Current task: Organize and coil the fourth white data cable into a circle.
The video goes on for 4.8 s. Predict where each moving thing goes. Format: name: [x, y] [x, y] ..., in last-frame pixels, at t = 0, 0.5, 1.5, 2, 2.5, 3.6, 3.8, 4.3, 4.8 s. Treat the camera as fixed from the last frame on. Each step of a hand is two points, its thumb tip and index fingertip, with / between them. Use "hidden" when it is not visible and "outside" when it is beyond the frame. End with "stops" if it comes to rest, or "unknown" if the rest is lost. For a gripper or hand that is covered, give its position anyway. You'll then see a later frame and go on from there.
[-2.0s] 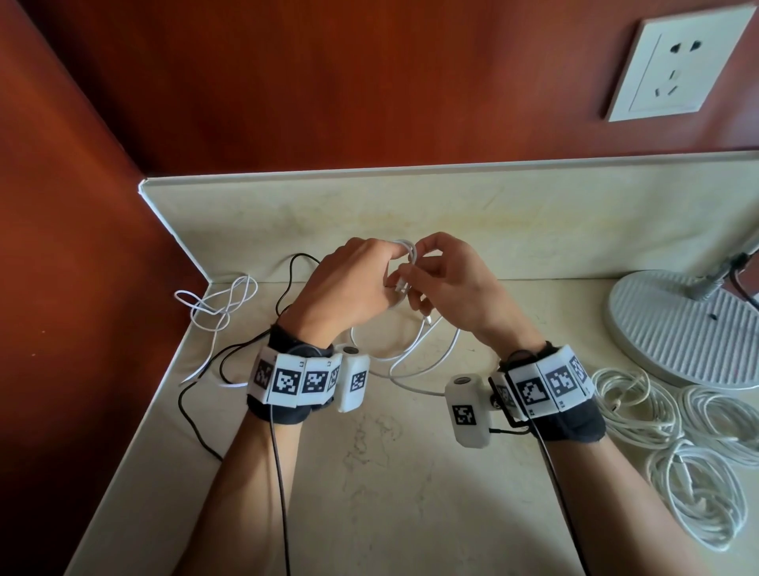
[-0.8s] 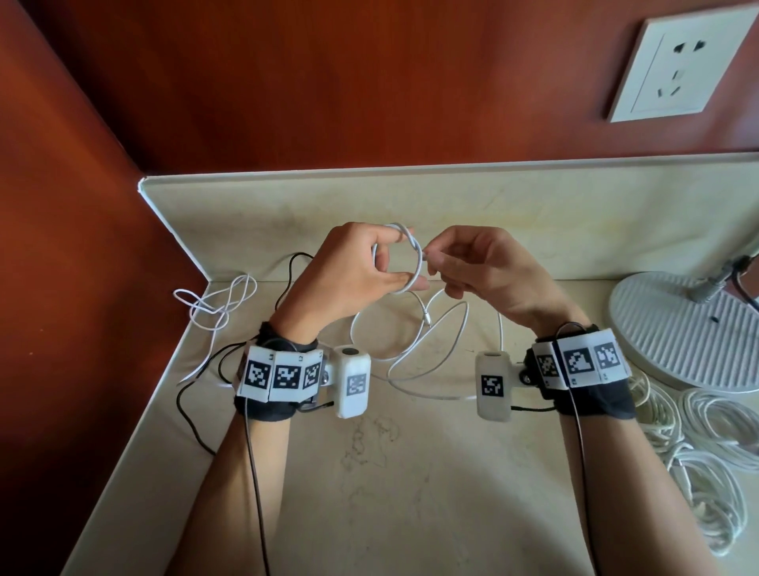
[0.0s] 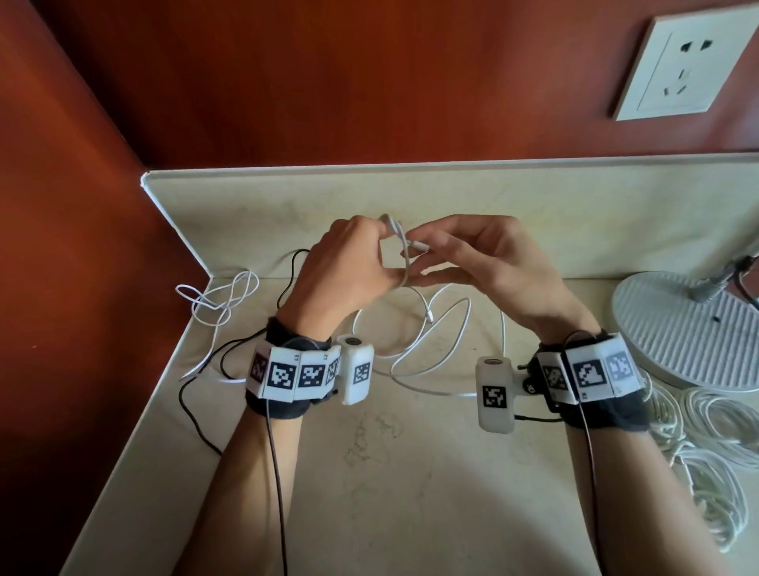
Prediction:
white data cable: [404, 255] [419, 252] [418, 248] [434, 239] [413, 238] [388, 221] [382, 227] [340, 209] [424, 296]
left hand: [426, 268]/[414, 233] [429, 275]/[416, 244] [424, 274]/[426, 243] [448, 266]/[442, 235] [431, 247]/[416, 231] [422, 229]/[392, 207] [412, 192]/[411, 169] [362, 209]/[324, 239] [430, 338]/[407, 304]
right hand: [430, 240]/[416, 244] [427, 267]/[440, 261] [406, 268]/[435, 278] [434, 256]/[442, 251] [422, 241]/[411, 252] [449, 216]/[437, 222] [397, 263]/[391, 246] [393, 285]/[404, 321] [442, 240]/[464, 243]

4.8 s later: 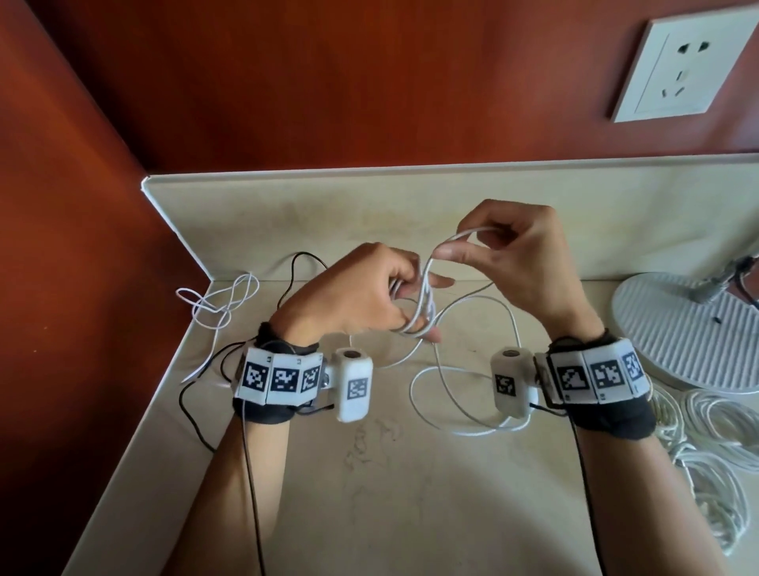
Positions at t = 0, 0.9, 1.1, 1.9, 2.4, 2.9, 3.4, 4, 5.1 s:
white data cable: [422, 299] [385, 233] [371, 229] [426, 292] [428, 280] [376, 230] [348, 230] [405, 295] [378, 240]
left hand: [429, 340]/[406, 307] [407, 237]/[384, 244] [395, 237]/[345, 250] [441, 325]/[411, 300] [463, 314]/[463, 264] [400, 212]/[402, 204] [380, 227]/[359, 221] [432, 326]/[440, 286] [422, 223]/[421, 225]
right hand: [439, 243]/[462, 246] [386, 264]/[374, 289] [383, 280]/[367, 303] [437, 247]/[455, 260] [436, 232]/[439, 257] [389, 254]/[378, 275] [387, 267]/[380, 284] [434, 255]/[438, 251] [387, 246]/[398, 293]

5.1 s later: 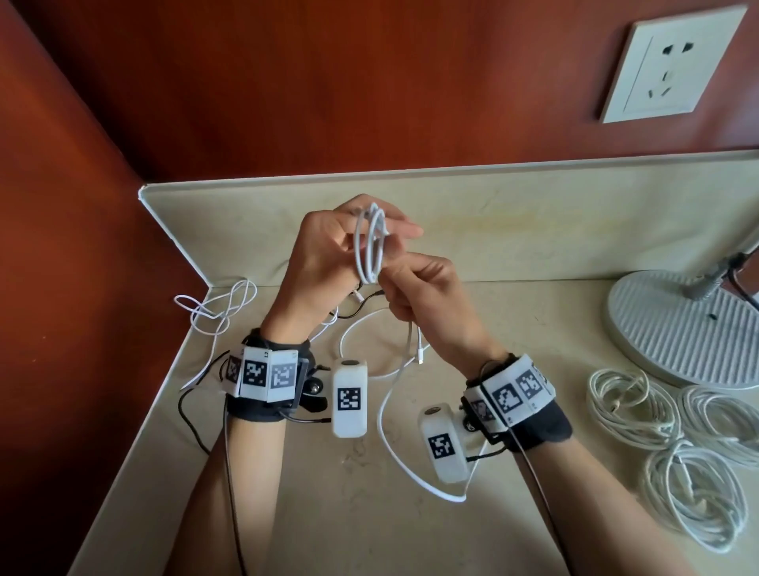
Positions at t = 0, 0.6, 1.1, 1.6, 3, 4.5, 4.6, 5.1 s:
white data cable: [371, 243] [346, 239] [375, 300] [366, 291] [333, 255] [297, 234] [299, 234] [318, 235]
left hand: [413, 225]/[413, 227] [375, 232]/[358, 246] [405, 316]/[393, 313] [390, 316]/[381, 309] [356, 246]/[352, 258] [322, 224]/[299, 251] [326, 224]/[303, 249] [345, 227]/[321, 250]
right hand: [381, 249]/[393, 295] [370, 294]/[368, 310] [389, 294]/[427, 286] [407, 263]/[405, 268] [516, 183]/[452, 239] [450, 323]/[483, 321] [436, 319]/[466, 334] [419, 270]/[415, 290]

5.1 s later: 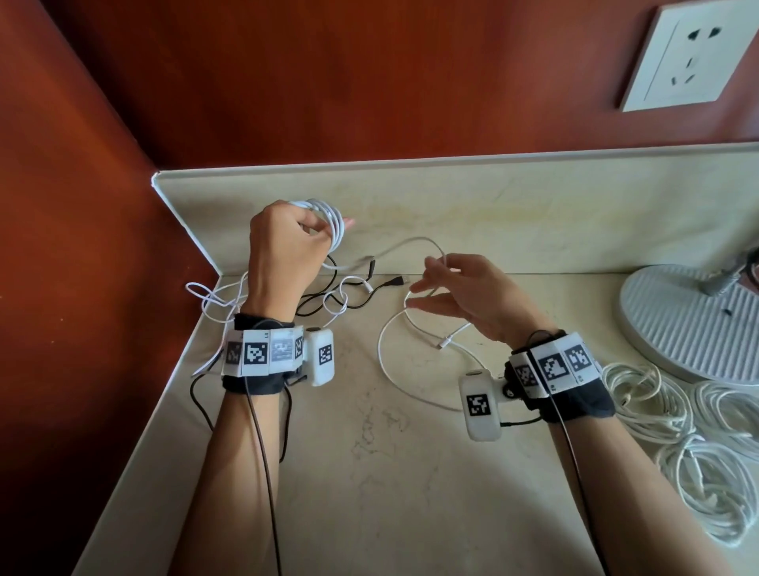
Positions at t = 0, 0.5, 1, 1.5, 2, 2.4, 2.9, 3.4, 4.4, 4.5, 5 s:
white data cable: [330, 223] [393, 236] [387, 234] [364, 238] [403, 297] [398, 260] [371, 235] [369, 237] [381, 281] [381, 282] [372, 265]
left hand: [357, 216]/[332, 238] [422, 230]/[402, 251] [413, 225]/[393, 247] [388, 235]/[367, 254] [419, 310]/[408, 314] [420, 277]/[437, 255] [407, 213]/[396, 224] [390, 228]/[390, 223] [404, 291]/[386, 290] [401, 292]/[389, 292] [396, 264]/[366, 281]
right hand: [431, 261]/[426, 281] [451, 291]/[447, 277] [379, 292]/[386, 309] [414, 285]/[407, 298] [412, 272]/[454, 261] [428, 229]/[416, 239] [389, 247]/[395, 276] [373, 282]/[376, 299] [408, 269]/[418, 275] [409, 265]/[415, 271] [393, 303]/[398, 308]

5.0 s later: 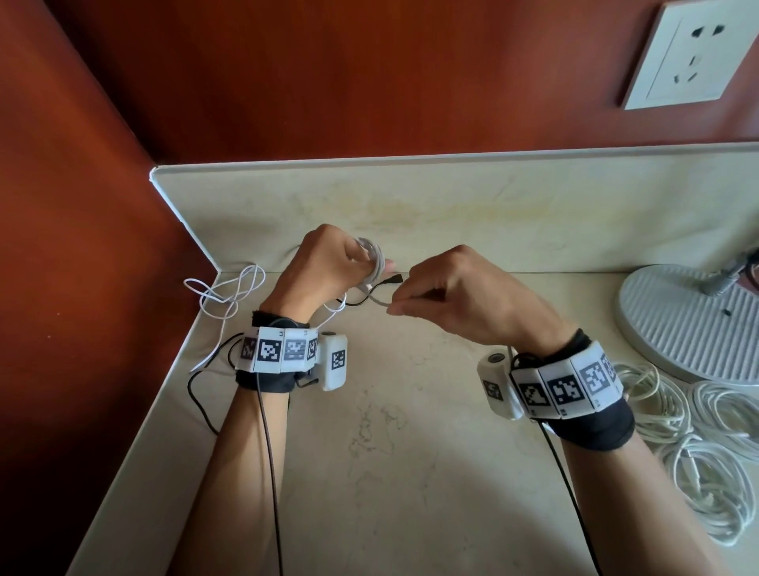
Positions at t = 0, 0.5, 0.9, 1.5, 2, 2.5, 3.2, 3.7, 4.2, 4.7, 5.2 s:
white data cable: [371, 262] [394, 302] [385, 267] [373, 228] [367, 216] [341, 213] [390, 296] [396, 280] [370, 231] [374, 296] [360, 227]
left hand: [395, 261]/[365, 278] [413, 321]/[402, 319] [410, 284]/[405, 278] [408, 205]/[412, 224] [386, 196]/[384, 207] [351, 209]/[343, 205] [411, 317]/[418, 307] [429, 271]/[434, 281] [382, 216]/[412, 246] [394, 308]/[383, 310] [382, 212]/[378, 229]
right hand: [391, 300]/[397, 305] [410, 273]/[456, 275] [428, 233]/[421, 247] [396, 263]/[387, 256] [376, 277]/[380, 294] [387, 295]/[391, 310] [416, 266]/[426, 283] [420, 242]/[450, 276] [507, 179]/[474, 227] [642, 135]/[583, 168] [412, 308]/[415, 294]

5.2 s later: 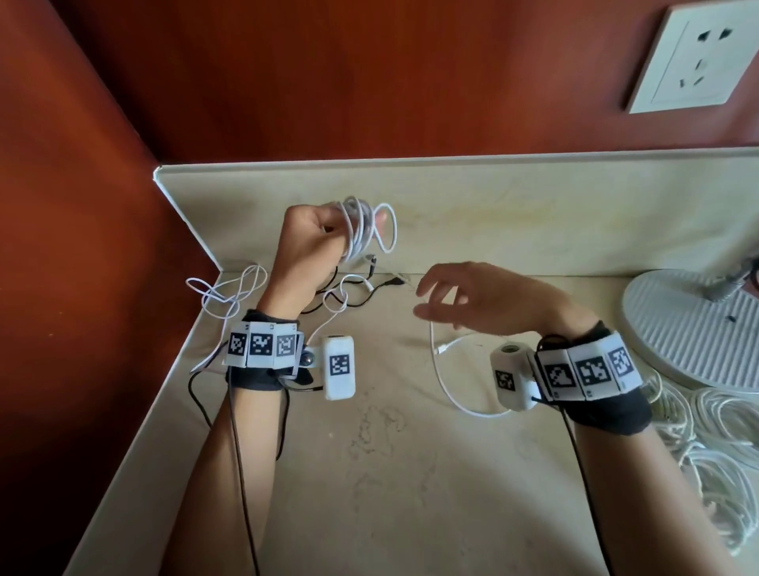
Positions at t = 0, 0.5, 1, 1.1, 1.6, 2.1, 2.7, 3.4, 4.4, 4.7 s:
white data cable: [362, 229] [371, 214] [355, 213] [356, 212] [355, 214] [354, 215] [334, 207] [418, 284] [412, 234] [387, 222]
left hand: [384, 214]/[380, 231] [388, 204]/[398, 212] [372, 191]/[382, 203] [372, 189]/[380, 206] [373, 195]/[387, 195] [369, 187]/[393, 194] [349, 185]/[357, 185] [432, 300]/[441, 297] [435, 227]/[430, 204] [396, 204]/[408, 204]
right hand: [413, 311]/[416, 296] [402, 250]/[395, 267] [395, 241]/[393, 216] [395, 244]/[389, 215] [417, 237]/[405, 198] [396, 244]/[376, 211] [365, 279]/[365, 250] [432, 237]/[440, 247] [399, 247]/[387, 252] [384, 252]/[368, 261]

